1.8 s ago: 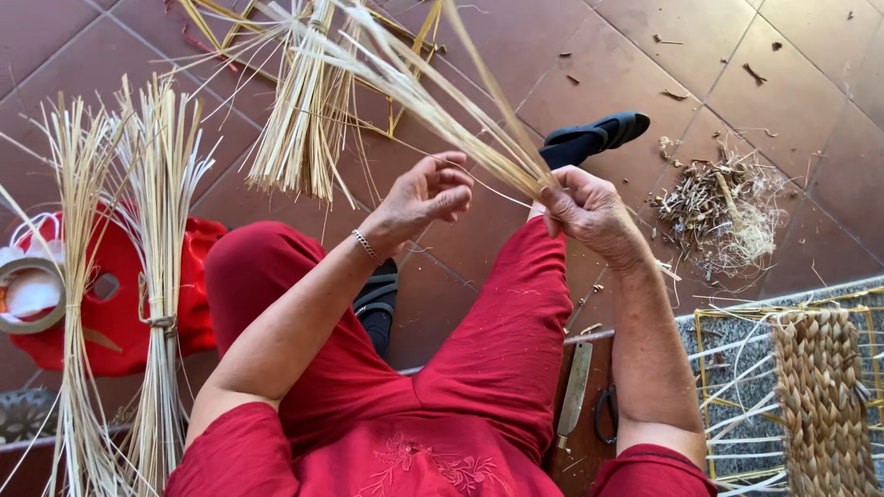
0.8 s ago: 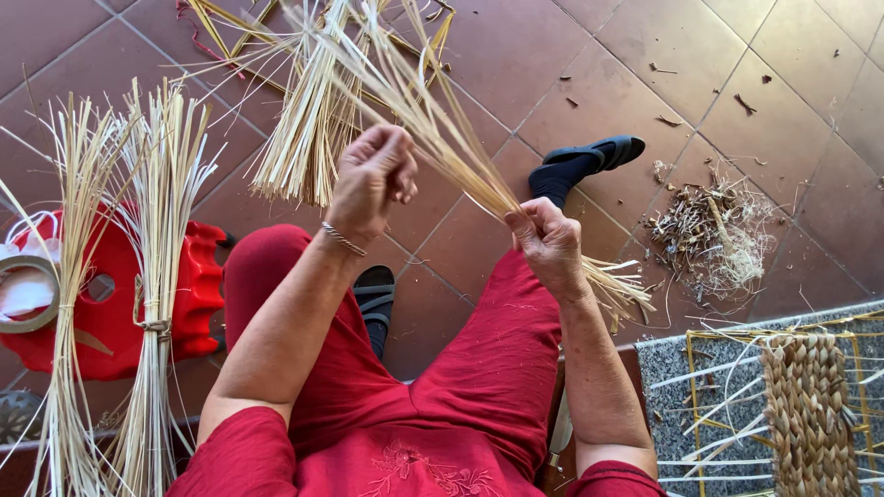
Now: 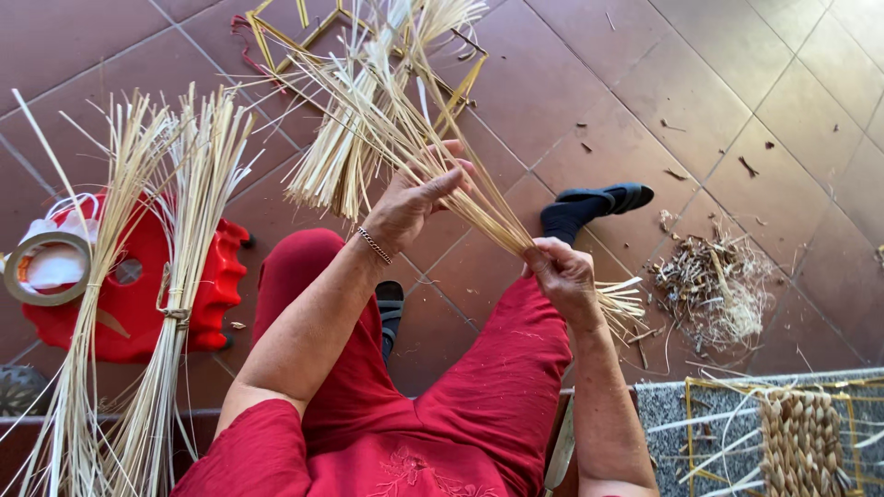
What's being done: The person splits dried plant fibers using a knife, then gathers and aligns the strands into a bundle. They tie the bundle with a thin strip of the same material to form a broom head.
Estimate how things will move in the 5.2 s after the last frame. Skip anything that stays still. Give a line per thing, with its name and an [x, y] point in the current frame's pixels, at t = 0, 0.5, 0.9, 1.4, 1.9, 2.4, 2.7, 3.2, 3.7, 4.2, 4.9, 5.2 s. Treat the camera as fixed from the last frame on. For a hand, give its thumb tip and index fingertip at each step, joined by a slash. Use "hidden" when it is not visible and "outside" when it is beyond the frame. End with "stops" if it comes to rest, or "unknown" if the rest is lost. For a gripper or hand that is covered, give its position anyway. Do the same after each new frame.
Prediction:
loose bundle of dried fiber strands: [463, 204] [450, 211] [460, 214] [540, 239] [582, 220] [609, 215] [592, 203] [501, 176] [509, 170] [498, 170] [507, 208] [454, 184]
left hand: [456, 172]/[461, 147] [404, 134]/[430, 128] [373, 129]/[396, 128] [420, 164]/[449, 180] [414, 168]/[425, 170] [405, 176]/[404, 172] [430, 225]/[429, 209] [500, 204]/[506, 209] [531, 221]/[530, 209] [480, 255]/[487, 265] [326, 315]/[311, 289] [102, 351]/[1, 331]
right hand: [528, 251]/[523, 249] [507, 257]/[499, 244] [505, 246]/[502, 234] [500, 225]/[486, 213] [570, 207]/[556, 208] [597, 200]/[578, 205] [575, 188]/[569, 198] [574, 175]/[545, 165] [540, 245]/[500, 220] [539, 227]/[500, 213] [517, 199]/[496, 220] [488, 163]/[452, 183]

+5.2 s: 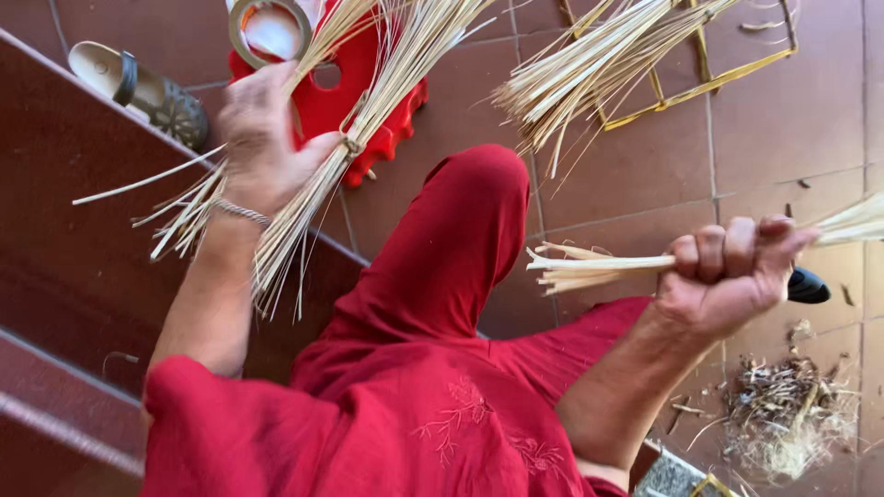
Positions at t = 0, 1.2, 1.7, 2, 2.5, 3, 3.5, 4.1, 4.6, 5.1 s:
loose bundle of dried fiber strands: [746, 248] [742, 237] [764, 240] [762, 228] [782, 270] [749, 271] [736, 265] [703, 264] [705, 266] [707, 279]
long bundle of dried fiber strands: [293, 77] [225, 54] [297, 47] [526, 64] [726, 194] [741, 245] [737, 255] [698, 252] [711, 269] [714, 282]
left hand: [331, 156]/[287, 86] [196, 107]/[182, 112] [262, 111]/[260, 93] [486, 119]/[497, 105] [690, 215]/[697, 199] [717, 258]/[729, 243] [648, 286]/[666, 264] [713, 315]/[721, 286] [688, 300]/[670, 297] [668, 322]/[672, 300]
right hand: [804, 257]/[754, 250] [756, 248]/[715, 223] [749, 253]/[718, 223] [731, 237]/[714, 221] [773, 264]/[760, 248] [753, 260]/[746, 240] [687, 264]/[689, 250] [603, 281]/[608, 279] [619, 313]/[639, 303] [737, 324]/[757, 320]

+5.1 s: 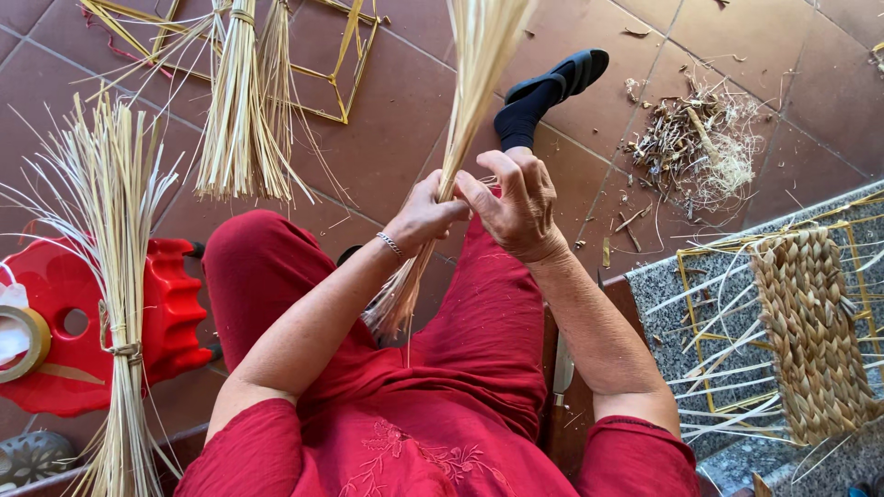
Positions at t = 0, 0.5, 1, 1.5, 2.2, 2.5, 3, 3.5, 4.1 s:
loose bundle of dried fiber strands: [456, 152] [450, 167] [455, 162] [463, 162] [448, 142] [460, 135] [520, 182] [544, 215] [529, 222]
long bundle of dried fiber strands: [456, 152] [450, 167] [455, 162] [463, 162] [448, 142] [460, 135] [520, 182] [544, 215] [529, 222]
thin fiber tying strip: hidden hidden hidden [480, 181] [543, 180] [540, 197] [516, 213] hidden hidden
left hand: [468, 209]/[460, 188] [456, 190]/[463, 189] [459, 186]/[467, 190] [466, 190]/[472, 188] [448, 159]/[460, 165] [441, 147]/[466, 174] [481, 197]/[478, 216] [488, 257]/[485, 254] [543, 179]/[546, 154]
right hand: [469, 179]/[464, 168] [487, 176]/[494, 172] [493, 170]/[496, 170] [478, 189]/[484, 179] [560, 182]/[564, 186] [546, 197]/[543, 194] [517, 219]/[509, 191] [514, 208]/[493, 228] [483, 236]/[476, 238]

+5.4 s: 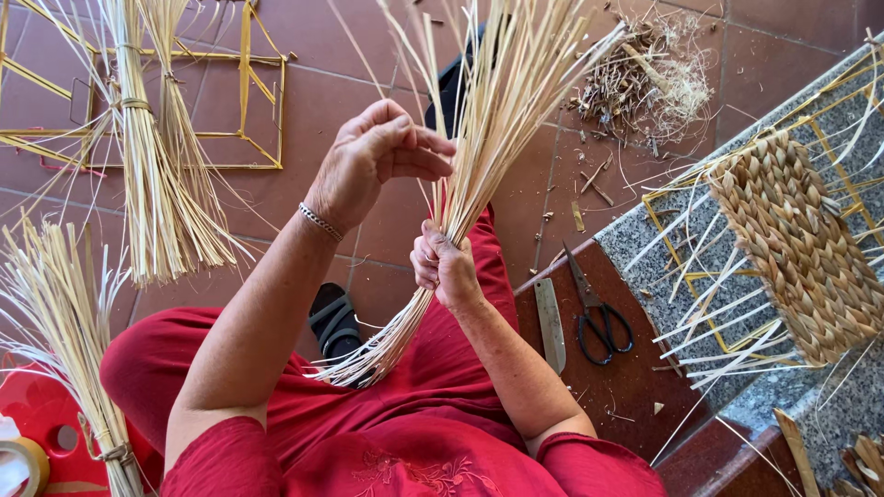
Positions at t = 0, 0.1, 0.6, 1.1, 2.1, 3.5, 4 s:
loose bundle of dried fiber strands: [463, 196] [461, 196] [455, 199] [496, 159] [409, 153] [447, 168] [497, 136]
long bundle of dried fiber strands: [463, 196] [461, 196] [455, 199] [496, 159] [409, 153] [447, 168] [497, 136]
thin fiber tying strip: hidden hidden hidden [436, 174] [467, 182] [429, 201] [429, 199]
left hand: [399, 117]/[408, 133] [398, 117]/[403, 132] [389, 105]/[388, 93] [442, 237]/[430, 186] [388, 171]/[429, 196] [430, 192]/[418, 198] [430, 200]/[431, 209]
right hand: [430, 222]/[439, 257] [427, 224]/[438, 259] [422, 226]/[432, 260] [459, 159]/[445, 178] [469, 177]/[471, 162] [448, 210]/[441, 202] [435, 190]/[433, 186]

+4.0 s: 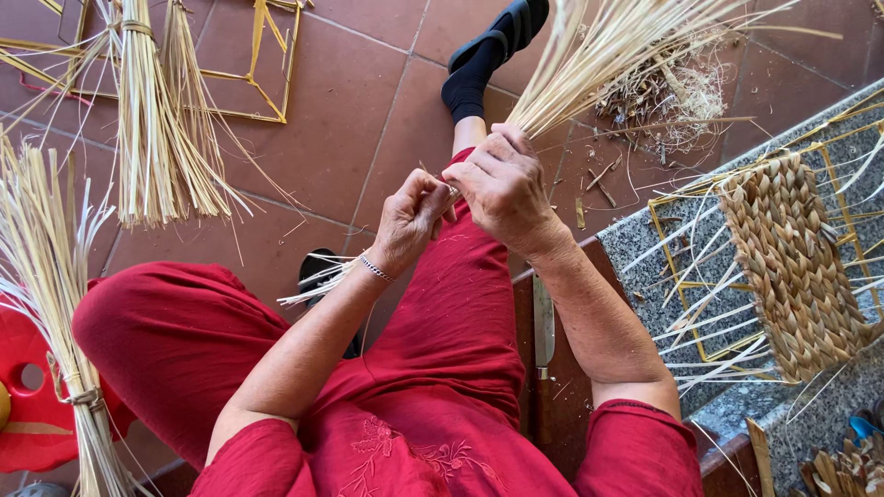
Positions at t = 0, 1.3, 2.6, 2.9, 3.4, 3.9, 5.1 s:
loose bundle of dried fiber strands: [522, 127] [445, 104] [390, 101] [391, 100] [377, 109] [384, 130] [407, 89]
long bundle of dried fiber strands: [522, 127] [445, 104] [390, 101] [391, 100] [377, 109] [384, 130] [407, 89]
thin fiber tying strip: [445, 186] [385, 155] [368, 156] [362, 142] [366, 164] [338, 184] [374, 181]
left hand: [445, 188]/[444, 196] [401, 171]/[405, 169] [367, 169]/[373, 176] [361, 162]/[365, 169] [364, 177]/[368, 180] [351, 163]/[349, 167] [360, 192]/[360, 180]
right hand: [454, 177]/[452, 173] [412, 173]/[404, 157] [380, 177]/[370, 164] [374, 175]/[370, 164] [373, 193]/[370, 173] [380, 176]/[367, 164] [387, 172]/[383, 158]

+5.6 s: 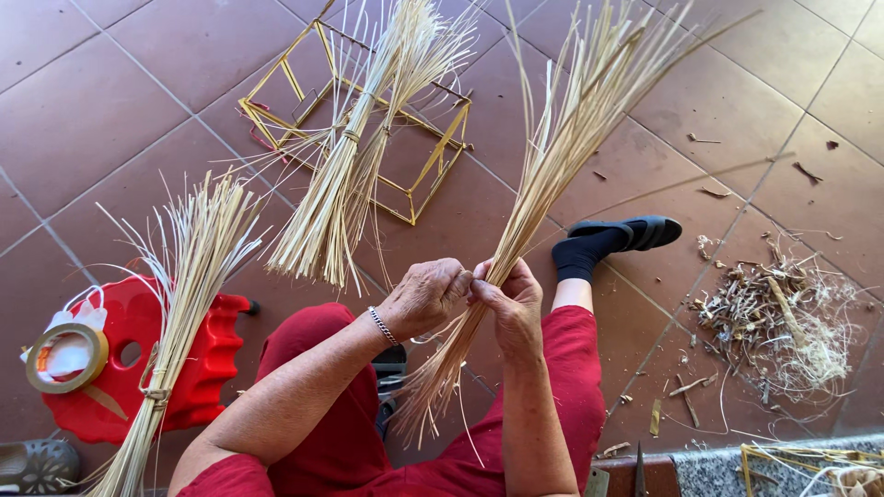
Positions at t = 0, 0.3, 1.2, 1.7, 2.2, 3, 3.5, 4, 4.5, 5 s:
loose bundle of dried fiber strands: [522, 228] [536, 228] [530, 235] [527, 232] [517, 225] [503, 216] [494, 217] [495, 218] [490, 222] [503, 225]
long bundle of dried fiber strands: [522, 228] [536, 228] [530, 235] [527, 232] [517, 225] [503, 216] [494, 217] [495, 218] [490, 222] [503, 225]
thin fiber tying strip: [472, 282] [483, 272] [480, 287] [486, 276] [488, 266] [479, 258] [475, 254] [475, 254] [475, 256] [479, 264]
left hand: [469, 277]/[459, 284] [472, 280]/[473, 267] [478, 281]/[471, 277] [475, 284]/[477, 268] [473, 289]/[468, 267] [474, 282]/[466, 272] [476, 274]/[462, 260] [469, 257]/[467, 258] [474, 285]/[473, 272] [471, 277]/[470, 271]
right hand: [478, 281]/[486, 266] [484, 276]/[493, 263] [486, 274]/[493, 256] [490, 267]/[499, 253] [498, 259]/[495, 246] [484, 256]/[483, 236] [478, 257]/[468, 242] [476, 260]/[469, 244] [472, 260]/[467, 244] [487, 254]/[484, 237]

